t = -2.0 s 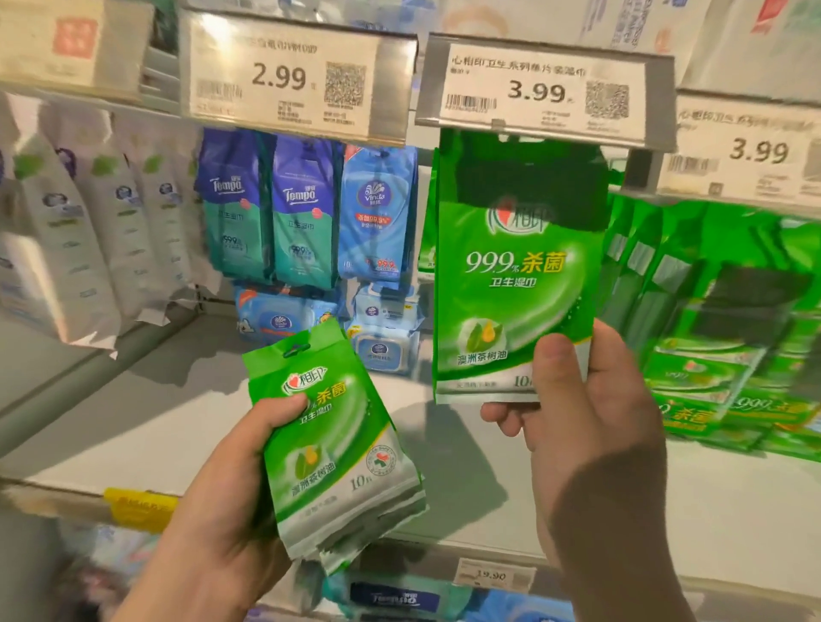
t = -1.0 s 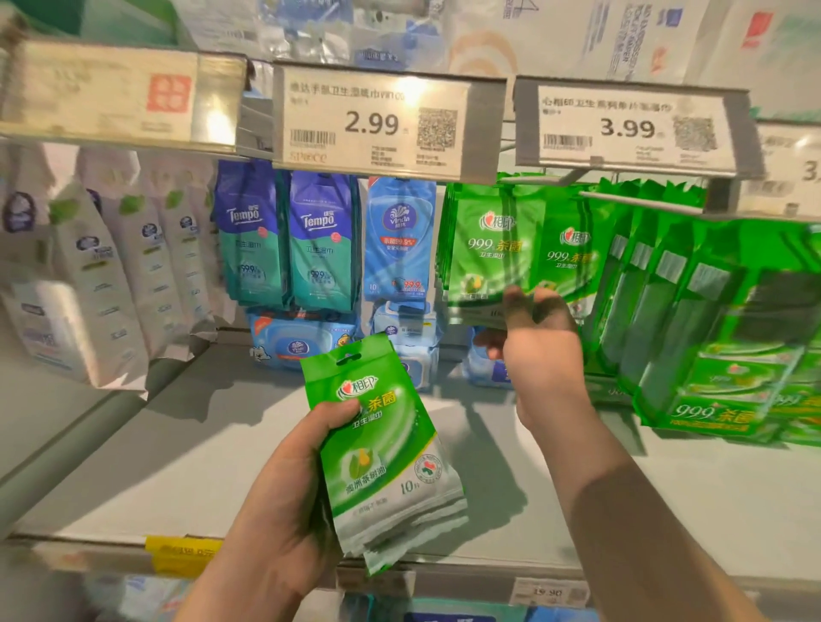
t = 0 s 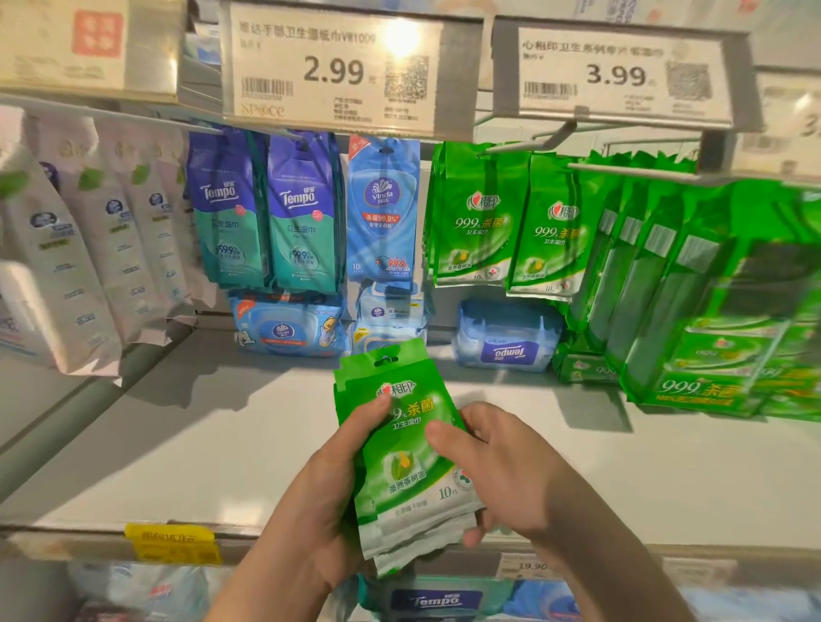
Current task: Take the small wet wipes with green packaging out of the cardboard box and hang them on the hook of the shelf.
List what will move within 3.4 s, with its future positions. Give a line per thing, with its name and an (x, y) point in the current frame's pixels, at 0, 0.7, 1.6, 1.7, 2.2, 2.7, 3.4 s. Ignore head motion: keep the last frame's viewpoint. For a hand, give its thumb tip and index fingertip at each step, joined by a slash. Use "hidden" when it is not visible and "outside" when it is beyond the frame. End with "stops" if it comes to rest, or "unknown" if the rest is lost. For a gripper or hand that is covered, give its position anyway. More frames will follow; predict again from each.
stack of green wet wipes packs: (403, 462) (401, 445) (396, 459) (396, 460) (379, 466) (374, 462) (416, 481)
green wet wipes pack: (410, 442) (562, 301) (554, 264) (550, 263) (500, 240) (486, 231) (488, 226)
left hand: (417, 389)/(419, 437) (407, 406)/(430, 421) (382, 424)/(403, 435) (383, 424)/(404, 435) (349, 426)/(375, 432) (345, 434)/(338, 434) (430, 441)/(440, 445)
right hand: (424, 422)/(432, 442) (599, 344)/(588, 311) (594, 293)/(562, 298) (581, 294)/(558, 316) (526, 318)/(515, 346) (508, 293)/(500, 311) (434, 456)/(461, 484)

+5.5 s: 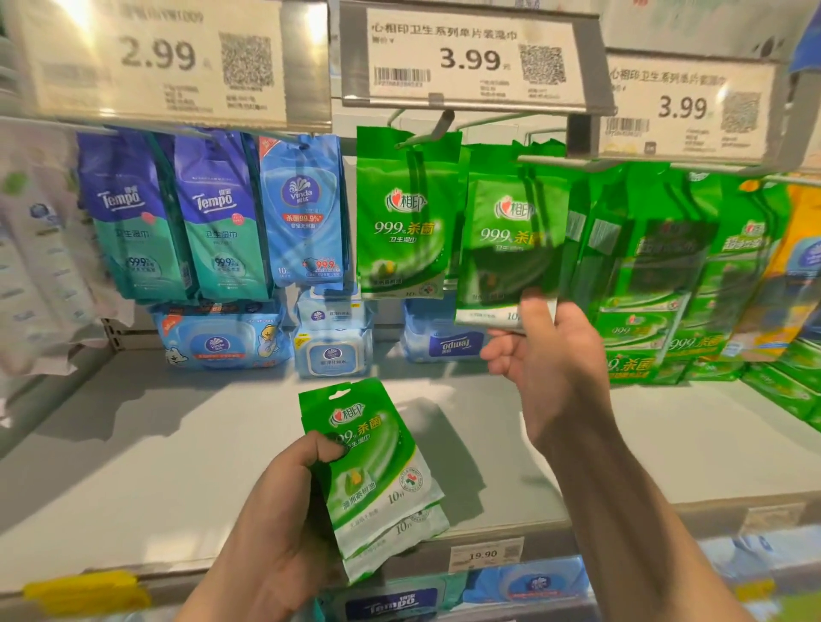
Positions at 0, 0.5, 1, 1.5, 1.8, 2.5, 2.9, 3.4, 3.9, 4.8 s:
stack of green wet wipes packs: hidden hidden (384, 485) (405, 512) (403, 500) (414, 493) (410, 492) (395, 493) (384, 496) (453, 440)
green wet wipes pack: (511, 241) (486, 230) (495, 228) (495, 228) (495, 228) (495, 228) (495, 228) (495, 228) hidden hidden
green wet wipes pack: hidden hidden hidden (441, 478) (481, 440) (678, 291) (635, 292) (563, 270) (510, 240) (522, 223)
right hand: (530, 292)/(516, 310) (519, 276)/(492, 297) (441, 390)/(446, 442) (460, 459)/(473, 479) (531, 426)/(536, 457) (729, 309)/(700, 340) (675, 330)/(645, 359) (580, 320)/(573, 346) (533, 277)/(522, 293) (490, 465)/(508, 502)

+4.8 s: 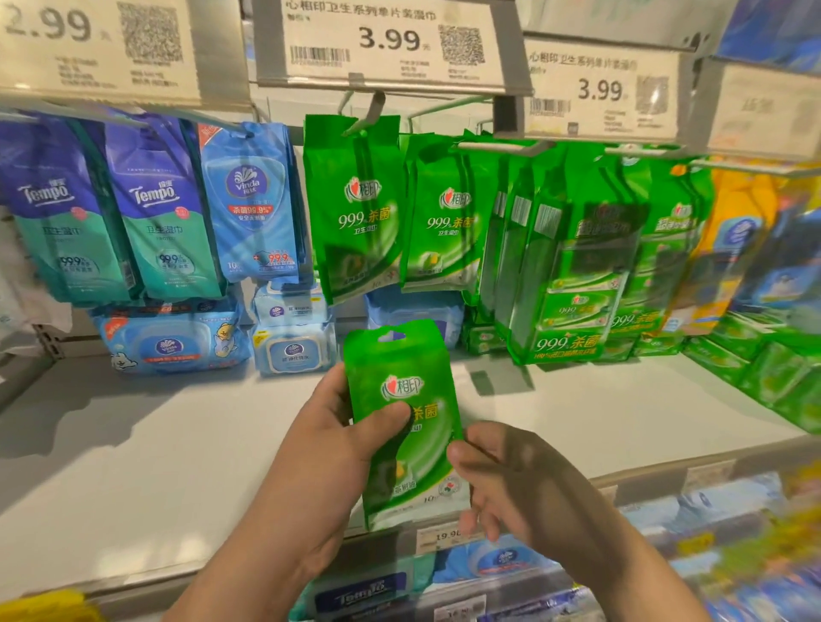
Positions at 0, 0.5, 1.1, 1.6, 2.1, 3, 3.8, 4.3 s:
stack of green wet wipes packs: (405, 423) (493, 338) (563, 265) (519, 248) (472, 228) (465, 233) hidden hidden
left hand: (407, 412)/(403, 370) (477, 418)/(487, 381) (522, 338)/(541, 314) (476, 324)/(487, 349) (449, 282)/(447, 335) (343, 450)/(335, 434) unknown
right hand: (448, 446)/(466, 480) (542, 385)/(524, 406) (619, 308)/(576, 345) (533, 316)/(511, 366) (488, 288)/(464, 321) (390, 414)/(370, 422) unknown

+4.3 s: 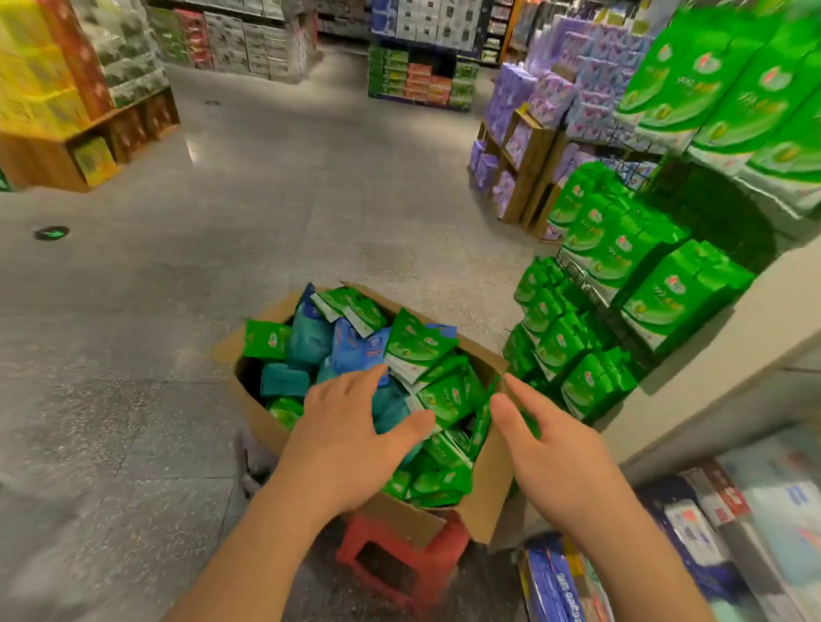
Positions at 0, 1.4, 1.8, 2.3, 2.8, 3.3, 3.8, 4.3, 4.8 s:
stack of green wet wipes packs: (267, 340) (264, 331) (255, 307) (287, 299) (274, 318) (273, 313) (252, 315) (247, 339) (331, 333)
green wet wipes pack: (363, 312) (363, 312) (363, 312) (363, 312) (365, 309) (303, 297) hidden hidden hidden
left hand: (430, 412)/(385, 358) (257, 331)/(249, 339) (242, 302)/(250, 299) (271, 277)/(284, 282) (278, 307)/(278, 306) (274, 288)/(293, 298) (249, 301)/(259, 308) (243, 313)/(252, 329) (332, 313)/(339, 323)
right hand: (495, 393)/(503, 365) (318, 300)/(327, 296) (293, 311)/(309, 298) (289, 310)/(298, 314) (345, 304)/(381, 317) (286, 314)/(311, 287) (331, 287)/(360, 317) (337, 295)/(343, 301) (369, 314)/(381, 321)

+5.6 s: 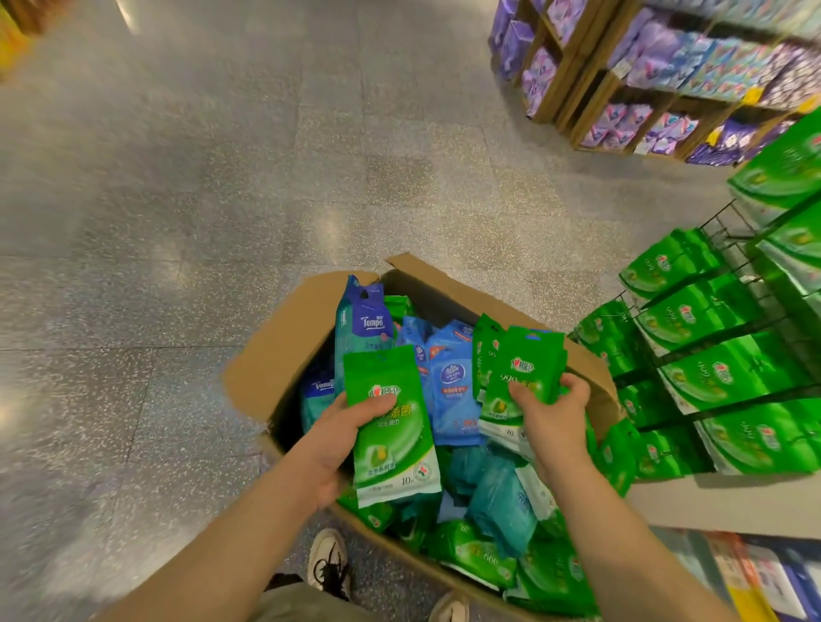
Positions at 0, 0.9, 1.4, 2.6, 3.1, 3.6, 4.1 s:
stack of green wet wipes packs: (391, 426) (498, 447) outside hidden hidden hidden hidden
green wet wipes pack: (523, 387) (525, 443) outside hidden hidden hidden hidden
left hand: (398, 404)/(403, 399) (495, 393)/(490, 399) outside unknown
right hand: (511, 383)/(550, 377) (531, 432)/(525, 405) outside unknown

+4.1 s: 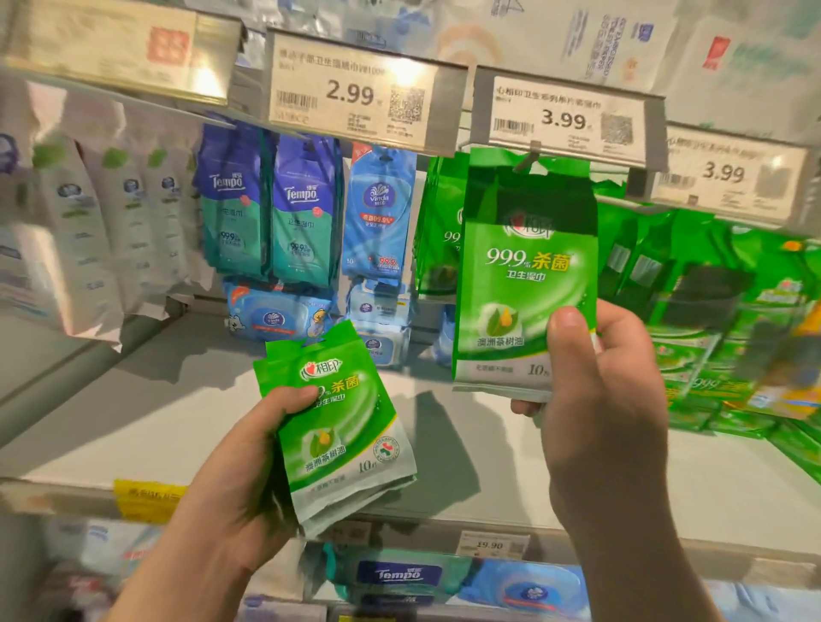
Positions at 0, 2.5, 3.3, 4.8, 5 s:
stack of green wet wipes packs: (336, 426) (408, 468) (403, 478) hidden (432, 482)
green wet wipes pack: (526, 276) (484, 241) stops
green wet wipes pack: hidden (588, 407) (661, 315) (585, 269) (585, 269)
left hand: (326, 434)/(337, 408) (402, 416)/(401, 431) (392, 419)/(361, 405) unknown
right hand: (565, 309)/(546, 308) (616, 436)/(598, 438) (679, 348)/(665, 370) (469, 440)/(483, 488) (443, 478)/(464, 500)

